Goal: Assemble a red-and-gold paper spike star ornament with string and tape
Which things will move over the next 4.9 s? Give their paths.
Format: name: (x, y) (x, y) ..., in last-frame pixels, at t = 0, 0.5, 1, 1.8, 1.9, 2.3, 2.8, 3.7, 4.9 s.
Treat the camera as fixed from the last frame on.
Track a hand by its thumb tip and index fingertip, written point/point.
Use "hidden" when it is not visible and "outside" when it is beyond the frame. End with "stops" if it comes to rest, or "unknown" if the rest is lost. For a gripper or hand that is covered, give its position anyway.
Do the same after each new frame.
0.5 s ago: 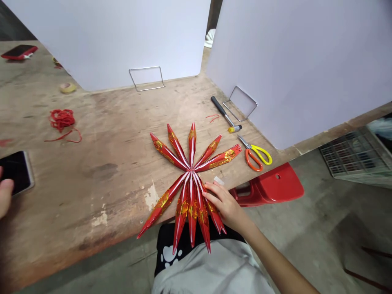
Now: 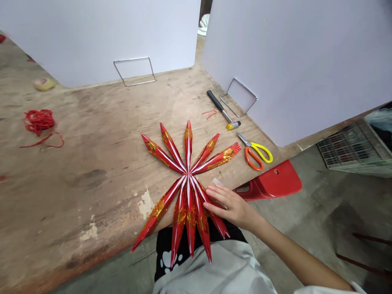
red-and-gold paper star ornament: (188, 178) (180, 179) (172, 184) (176, 176) (170, 176) (164, 177) (163, 178) (165, 183) (166, 185)
right hand: (216, 207)/(204, 205) (191, 223)/(179, 218) (221, 180)/(212, 166) (229, 212)/(216, 206) (223, 227)/(210, 221) (215, 231)/(204, 227) (207, 215)/(196, 212) (187, 209)/(173, 199) (198, 218)/(186, 221)

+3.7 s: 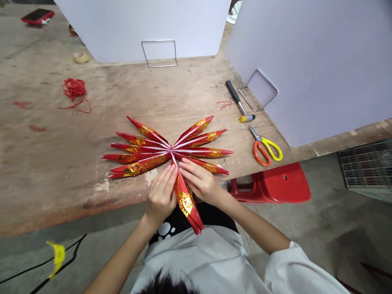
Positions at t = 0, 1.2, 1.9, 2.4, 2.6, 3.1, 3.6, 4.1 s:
left hand: (173, 187)/(178, 170) (169, 192)/(181, 185) (183, 175)/(184, 175) (178, 190)/(178, 176) (181, 189)/(182, 175) (171, 179)/(176, 163) (169, 174)/(176, 158) (171, 182)/(179, 162)
right hand: (187, 182)/(176, 169) (195, 193)/(184, 191) (200, 188)/(190, 179) (195, 189)/(184, 179) (191, 190)/(181, 180) (186, 189)/(175, 179) (182, 177)/(171, 165) (186, 180)/(179, 166)

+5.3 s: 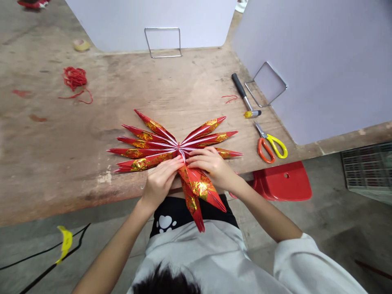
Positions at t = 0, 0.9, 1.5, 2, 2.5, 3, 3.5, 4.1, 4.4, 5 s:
red-and-gold paper star ornament: (179, 151) (181, 153) (180, 153) (180, 152) (182, 153) (185, 153) (185, 153) (182, 155) (180, 156) (186, 143)
left hand: (177, 172)/(186, 165) (176, 154)/(179, 159) (167, 164)/(165, 162) (188, 173)/(188, 182) (185, 163)/(183, 161) (182, 161)/(177, 154) (187, 160)/(184, 159) (169, 160)/(167, 167) (158, 163)/(157, 163) (157, 148)/(159, 139)
right hand: (195, 168)/(187, 168) (189, 141)/(197, 155) (186, 140)/(196, 154) (187, 136)/(192, 148) (190, 132)/(193, 144) (195, 130)/(195, 141) (191, 138)/(199, 153) (209, 140)/(203, 145) (229, 161)/(223, 158) (219, 187)/(213, 175)

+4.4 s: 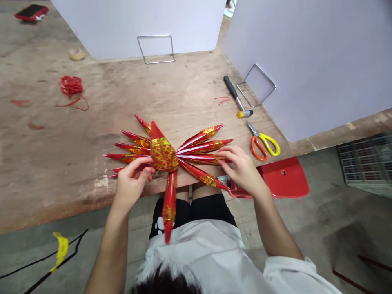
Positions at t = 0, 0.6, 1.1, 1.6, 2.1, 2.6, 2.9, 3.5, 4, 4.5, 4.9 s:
red-and-gold paper star ornament: (173, 158) (179, 145) (173, 145) (168, 147) stops
left hand: (151, 165)/(152, 165) (151, 151)/(154, 142) (148, 170)/(151, 160) (174, 190)/(180, 188) (179, 192)/(174, 188) (176, 191)/(180, 186) (177, 194)/(182, 190) (175, 196)/(181, 189) (175, 188)/(168, 170) (180, 187)/(169, 169) (173, 187)/(175, 171)
right hand: (221, 160)/(215, 157) (213, 186)/(207, 175) (201, 184)/(191, 177) (190, 185)/(184, 181) (188, 189)/(186, 184) (189, 189)/(186, 185) (185, 191)/(187, 188) (180, 207)/(180, 187) (186, 191)/(180, 173) (187, 184)/(183, 173) (187, 183)/(178, 170)

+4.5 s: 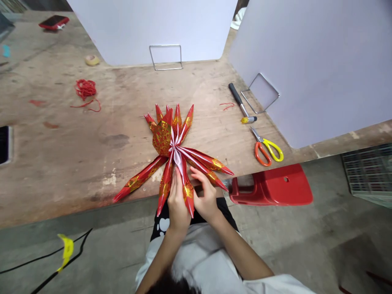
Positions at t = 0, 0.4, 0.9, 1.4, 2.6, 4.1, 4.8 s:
red-and-gold paper star ornament: (174, 150) (175, 150) (176, 151) (177, 152) (177, 155) (183, 158) (181, 156)
left hand: (185, 188)/(176, 169) (179, 187)/(182, 172) (180, 178)/(177, 161) (183, 175)/(179, 156) (173, 174)/(182, 167) (169, 164)/(173, 162) (178, 129)/(174, 133)
right hand: (192, 185)/(190, 174) (192, 184)/(185, 171) (193, 182)/(189, 164) (190, 179)/(183, 160) (192, 173)/(180, 172) (193, 147)/(189, 149) (194, 133)/(195, 141)

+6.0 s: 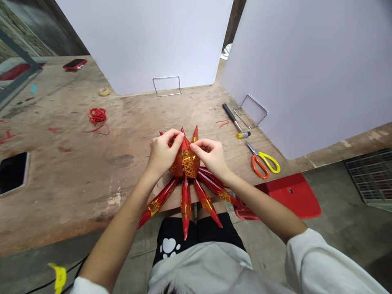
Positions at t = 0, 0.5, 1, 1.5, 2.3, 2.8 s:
right hand: (189, 145)/(191, 151) (191, 146)/(190, 150) (199, 188)/(199, 192) (210, 186)/(208, 180) (192, 153)/(195, 156) (189, 152)/(191, 156)

